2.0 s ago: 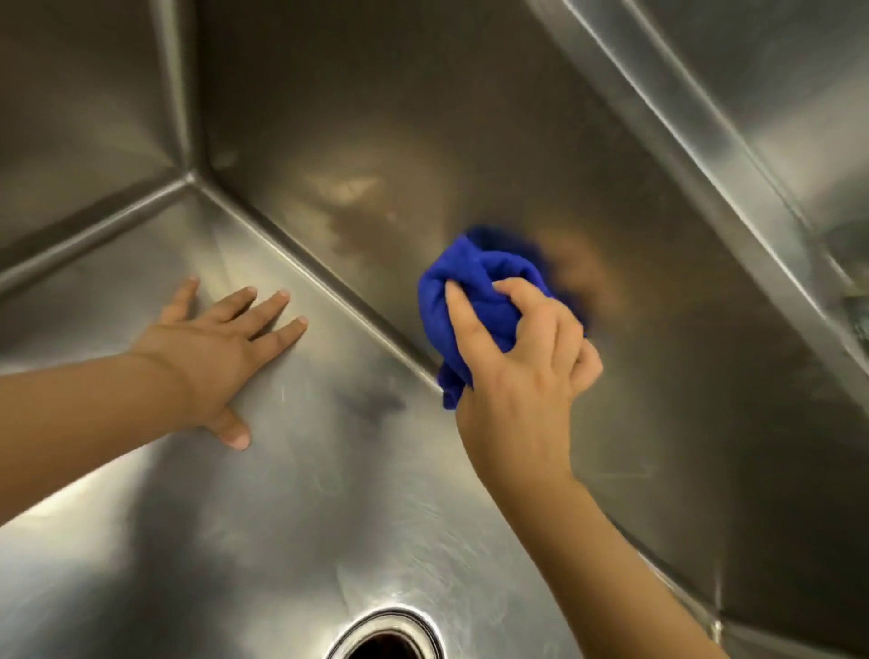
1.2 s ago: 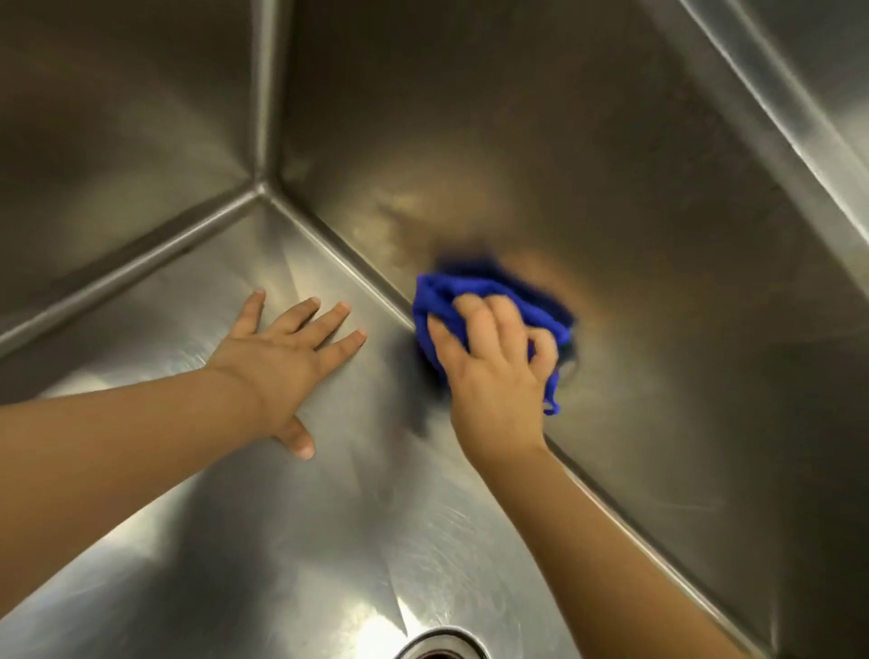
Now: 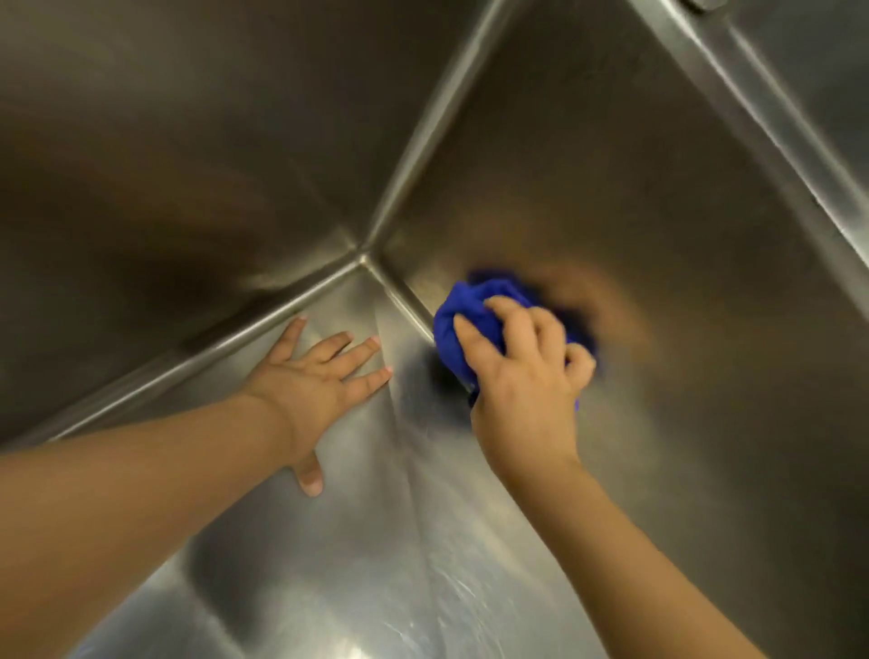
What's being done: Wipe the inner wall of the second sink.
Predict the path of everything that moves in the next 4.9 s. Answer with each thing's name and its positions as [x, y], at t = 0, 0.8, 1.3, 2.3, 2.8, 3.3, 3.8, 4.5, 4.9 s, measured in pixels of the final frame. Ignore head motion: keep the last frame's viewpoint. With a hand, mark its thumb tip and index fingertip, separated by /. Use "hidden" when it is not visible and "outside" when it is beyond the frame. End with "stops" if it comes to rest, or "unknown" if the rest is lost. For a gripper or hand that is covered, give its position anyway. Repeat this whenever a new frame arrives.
blue cleaning cloth: [500, 330] [503, 228] [557, 37] [396, 386] [363, 351] [429, 418] [538, 555] [584, 600] outside
left hand: [315, 482]/[390, 360] [282, 487]/[356, 355] [286, 484]/[357, 351] [229, 531]/[294, 377] [233, 535]/[297, 381] [302, 556]/[351, 409] [379, 576]/[394, 476] [448, 629]/[473, 549] outside/[519, 597]
right hand: [494, 389]/[473, 322] [477, 279]/[455, 212] [528, 139]/outside [403, 380]/[419, 324] [350, 353]/[371, 294] [412, 413]/[446, 362] [536, 547]/[571, 499] [565, 594]/[595, 537] outside

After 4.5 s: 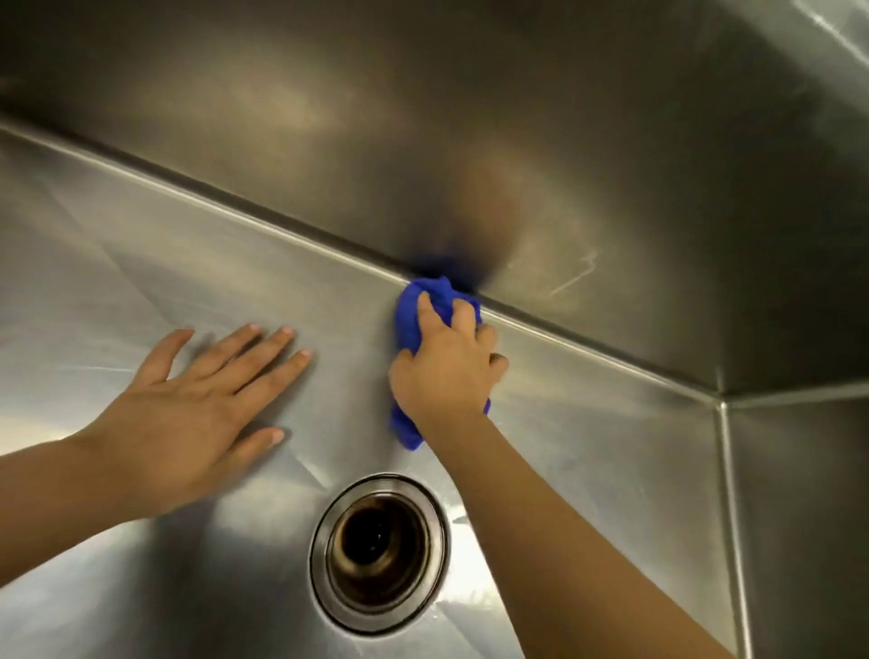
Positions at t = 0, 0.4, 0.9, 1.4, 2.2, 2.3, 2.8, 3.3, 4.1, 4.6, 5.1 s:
blue cleaning cloth: [434, 347] [551, 419] [585, 429] [555, 410] [688, 475] [692, 508] [699, 550] [681, 547] [690, 539] [699, 588] [631, 545]
left hand: [280, 428]/[297, 357] [355, 425]/[358, 372] [385, 457]/[392, 396] [435, 484]/[448, 418] [520, 480]/[528, 420] [529, 480]/[538, 422] [539, 489]/[547, 435] [534, 509]/[547, 450] [525, 524]/[540, 464] [529, 530]/[526, 469] [504, 513]/[509, 448]
right hand: [411, 349]/[427, 290] [552, 413]/[569, 365] [580, 427]/[598, 379] [552, 407]/[562, 353] [683, 464]/[700, 425] [686, 506]/[694, 457] [684, 545]/[697, 499] [661, 547]/[680, 495] [671, 531]/[689, 485] [662, 579]/[694, 535] [604, 555]/[616, 497]

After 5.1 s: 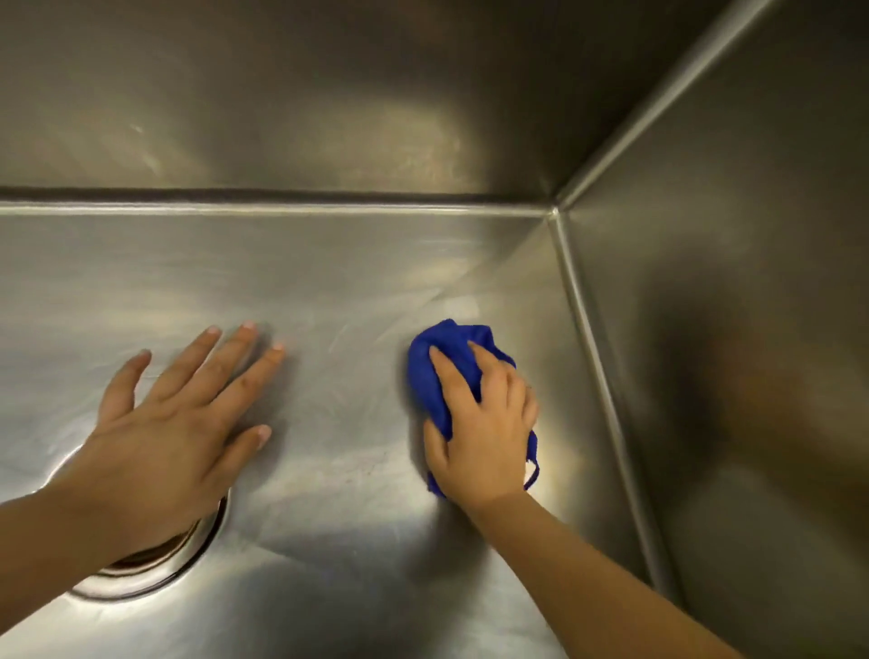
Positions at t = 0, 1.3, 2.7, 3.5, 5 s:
blue cleaning cloth: [459, 391] [248, 324] outside outside outside
left hand: [262, 416]/[273, 347] outside outside outside outside
right hand: [432, 412]/[435, 350] [211, 320]/[236, 256] outside outside outside

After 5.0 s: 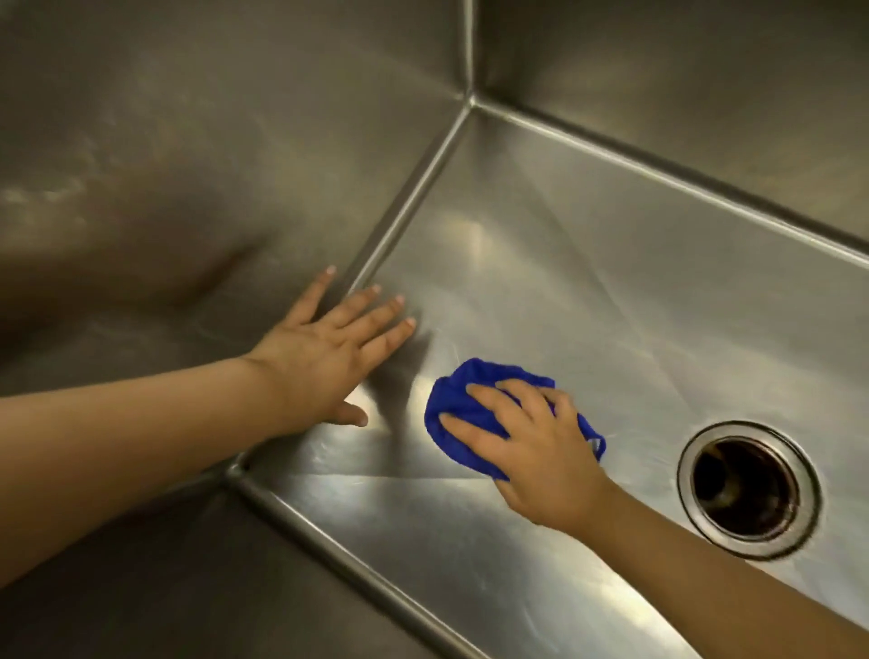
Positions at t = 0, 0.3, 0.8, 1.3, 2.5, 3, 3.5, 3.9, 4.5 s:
blue cleaning cloth: [496, 414] [603, 306] [674, 347] [572, 380] [364, 500] [420, 494] [529, 451] [572, 427] [469, 570]
left hand: [372, 406]/[415, 307] [416, 397]/[452, 303] [417, 410]/[457, 313] [319, 410]/[389, 318] [241, 411]/[314, 318] [322, 446]/[385, 340] [397, 479]/[442, 361] [418, 501]/[474, 381] [441, 500]/[498, 380]
right hand: [494, 475]/[452, 417] [581, 329]/[573, 271] [646, 364]/[648, 302] [555, 413]/[532, 349] [377, 553]/[328, 532] [431, 557]/[376, 509] [519, 506]/[478, 449] [560, 469]/[523, 411] [482, 634]/[428, 586]

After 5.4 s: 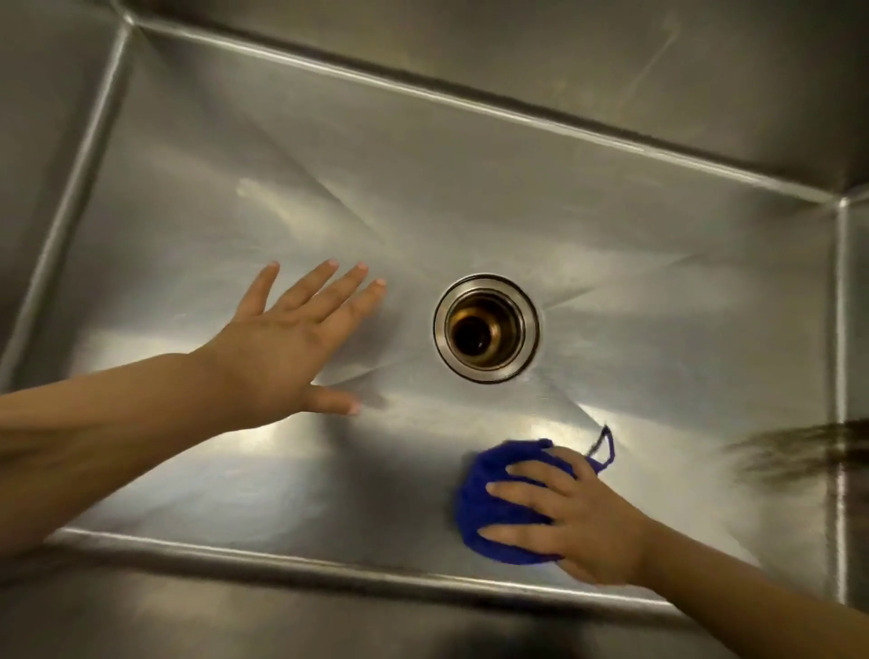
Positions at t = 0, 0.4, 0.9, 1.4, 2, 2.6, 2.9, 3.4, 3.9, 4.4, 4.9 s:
blue cleaning cloth: [523, 499] [577, 390] [597, 300] [640, 249] [703, 287] [781, 357] [794, 303] [754, 394] [547, 432] [564, 520] [670, 426]
left hand: [370, 403]/[379, 271] [498, 382]/[511, 263] [553, 363]/[562, 253] [626, 332]/[629, 220] [685, 340]/[680, 233] [753, 352]/[744, 243] [738, 353]/[738, 250] [611, 389]/[615, 300] [497, 424]/[539, 307] [504, 442]/[548, 330] [589, 454]/[646, 348]
right hand: [531, 529]/[485, 500] [559, 435]/[541, 375] [575, 336]/[569, 278] [622, 267]/[618, 212] [678, 309]/[682, 256] [747, 366]/[766, 313] [772, 307]/[786, 259] [727, 409]/[717, 359] [555, 458]/[510, 439] [587, 549]/[548, 535] [675, 456]/[638, 421]

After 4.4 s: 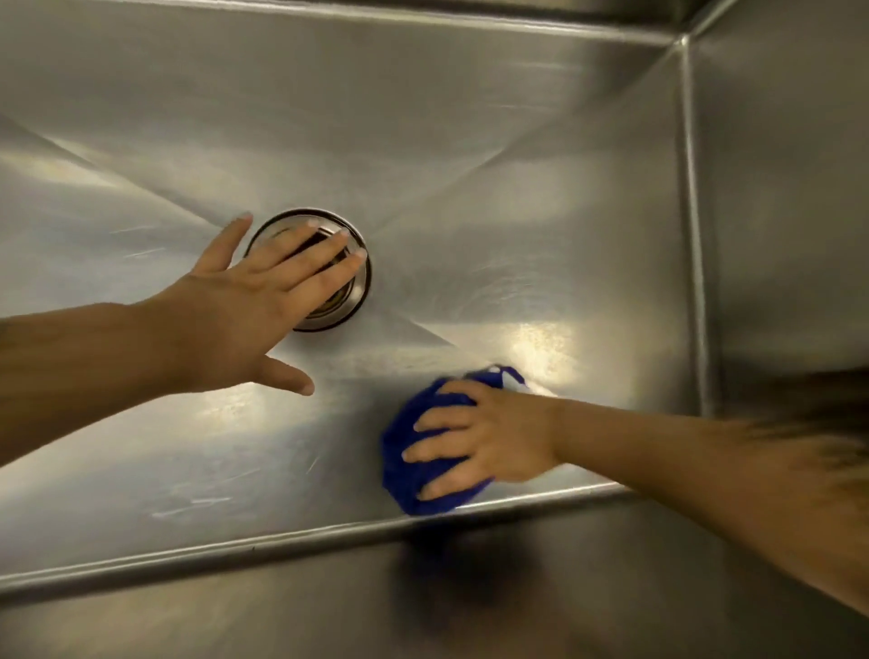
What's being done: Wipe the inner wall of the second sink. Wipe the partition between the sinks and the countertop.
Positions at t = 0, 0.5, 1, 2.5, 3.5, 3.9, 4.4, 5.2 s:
blue cleaning cloth: [437, 444] [530, 326] [557, 338] [493, 350] hidden hidden hidden hidden
left hand: [318, 390]/[357, 258] [415, 379]/[465, 253] [436, 380]/[491, 255] [399, 361]/[417, 244] unknown
right hand: [464, 465]/[419, 463] [542, 355]/[496, 330] [577, 379]/[529, 363] [507, 376]/[462, 354] unknown

